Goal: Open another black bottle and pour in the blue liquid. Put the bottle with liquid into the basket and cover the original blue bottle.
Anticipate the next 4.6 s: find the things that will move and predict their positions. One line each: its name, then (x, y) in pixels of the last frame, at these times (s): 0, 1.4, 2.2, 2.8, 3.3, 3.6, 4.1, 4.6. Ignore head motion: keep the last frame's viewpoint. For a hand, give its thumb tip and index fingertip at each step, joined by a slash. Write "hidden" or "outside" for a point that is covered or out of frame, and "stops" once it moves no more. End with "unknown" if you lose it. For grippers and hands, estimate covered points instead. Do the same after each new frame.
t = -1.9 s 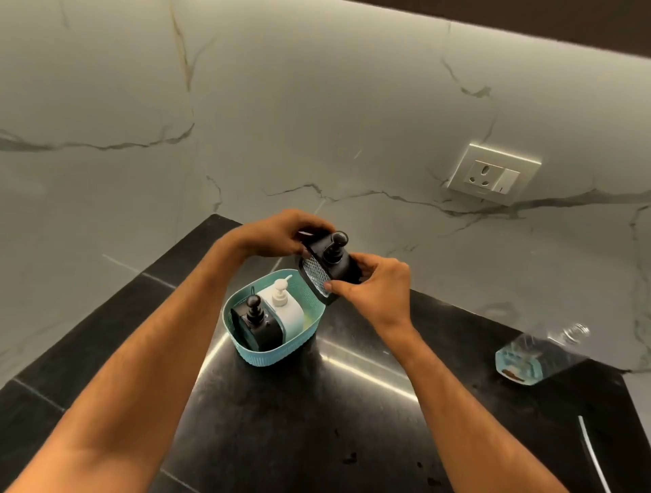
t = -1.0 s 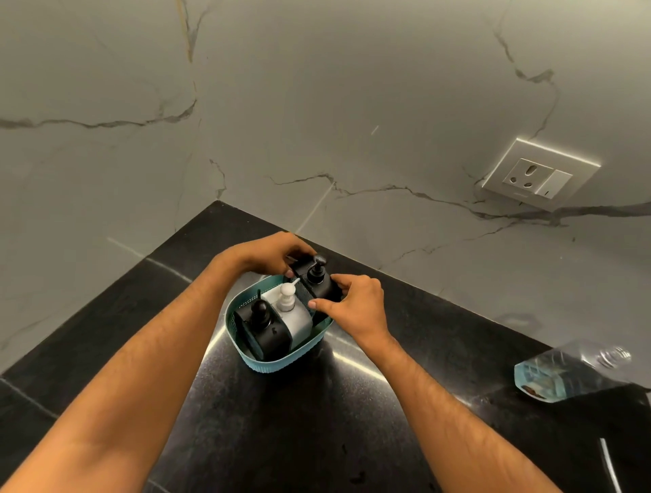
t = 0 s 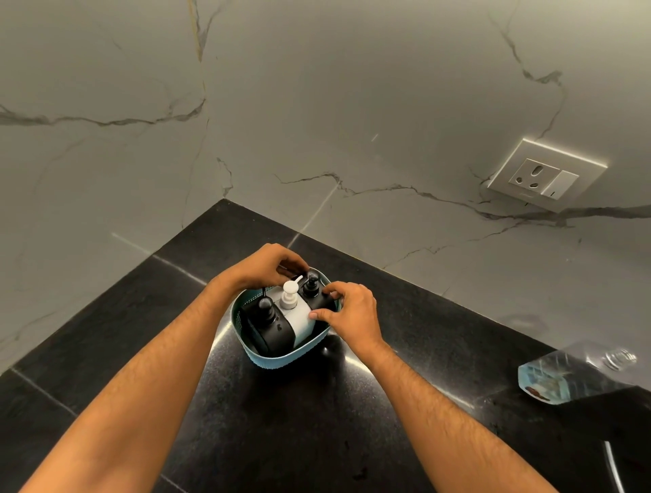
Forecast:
black pump dispenser bottle: (314, 294) (317, 298) (398, 287) (404, 287) stops
teal plastic basket: (283, 324) (289, 321) (373, 287) (378, 287) stops
left hand: (292, 286)/(307, 270) (237, 326)/(240, 306) (334, 260)/(347, 247) (345, 252)/(358, 248) (346, 251)/(360, 247) (345, 250)/(358, 248) (342, 264)/(337, 252) (480, 322)/(472, 299)
right hand: (307, 313)/(322, 291) (327, 286)/(314, 279) (418, 287)/(411, 276) (425, 295)/(415, 284) (423, 297)/(414, 287) (425, 292)/(418, 284) (444, 293)/(434, 295) (542, 347)/(538, 336)

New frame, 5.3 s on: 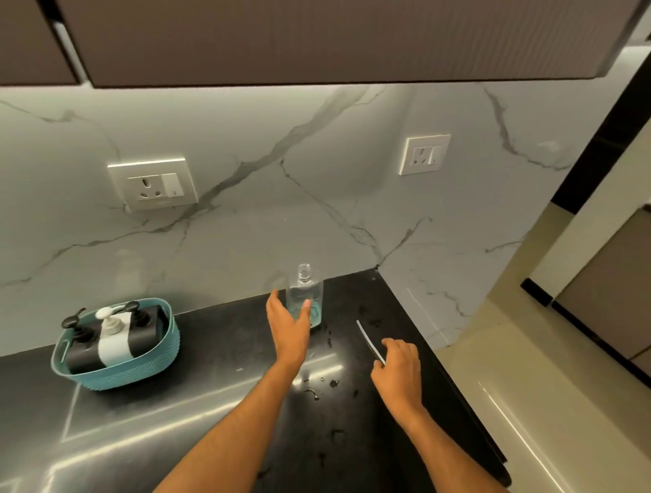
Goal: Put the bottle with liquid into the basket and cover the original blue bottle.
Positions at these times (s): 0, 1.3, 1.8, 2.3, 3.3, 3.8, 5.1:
clear bottle with blue liquid: (305, 299) (307, 301) (288, 308) (261, 335) (264, 354) (271, 354) (275, 347)
black pump head with tube: (380, 358) (376, 354) (348, 321) (308, 280) (245, 292) (247, 330) (251, 314)
left hand: (308, 302)/(275, 291) (319, 301)/(298, 288) (301, 308)/(278, 296) (274, 339)/(246, 320) (275, 360)/(248, 336) (285, 353)/(255, 332) (287, 346)/(260, 324)
right hand: (374, 365)/(381, 342) (377, 374)/(386, 367) (356, 335)/(363, 325) (314, 270)/(334, 252) (255, 274)/(271, 249) (252, 327)/(267, 302) (252, 319)/(269, 298)

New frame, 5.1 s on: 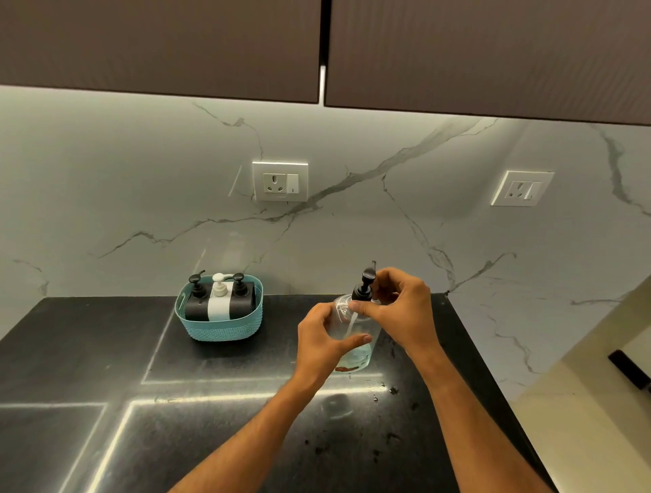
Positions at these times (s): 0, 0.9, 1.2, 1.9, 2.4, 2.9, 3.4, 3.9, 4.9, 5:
clear bottle with blue liquid: (355, 335) (358, 337) (358, 336) (359, 339) (354, 337) (357, 332) (365, 327) (388, 317) (395, 283) (395, 282)
black pump head with tube: (362, 293) (369, 294) (367, 293) (368, 298) (365, 295) (370, 294) (373, 288) (395, 280) (397, 258) (396, 259)
left hand: (370, 335)/(348, 311) (375, 335)/(352, 310) (373, 335)/(350, 308) (375, 337)/(352, 311) (369, 336)/(347, 312) (373, 336)/(351, 310) (380, 328)/(358, 302) (404, 319)/(383, 292) (397, 287)/(386, 264) (397, 286)/(386, 264)
right hand: (350, 302)/(366, 288) (352, 302)/(367, 286) (360, 305)/(368, 280) (355, 308)/(367, 281) (353, 307)/(360, 279) (358, 307)/(366, 283) (361, 305)/(375, 273) (394, 316)/(401, 274) (400, 285)/(402, 259) (398, 285)/(402, 260)

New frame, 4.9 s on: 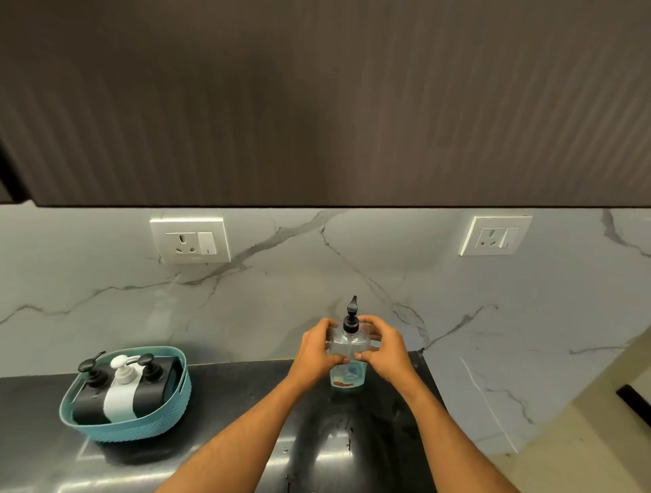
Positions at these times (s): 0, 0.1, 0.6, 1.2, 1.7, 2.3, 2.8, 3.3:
right hand: (354, 358)/(358, 323) (354, 357)/(358, 323) (353, 354)/(357, 322) (352, 352)/(355, 318) (350, 316)/(349, 302) (350, 314)/(355, 292) (344, 313)/(360, 302) (342, 327)/(351, 306)

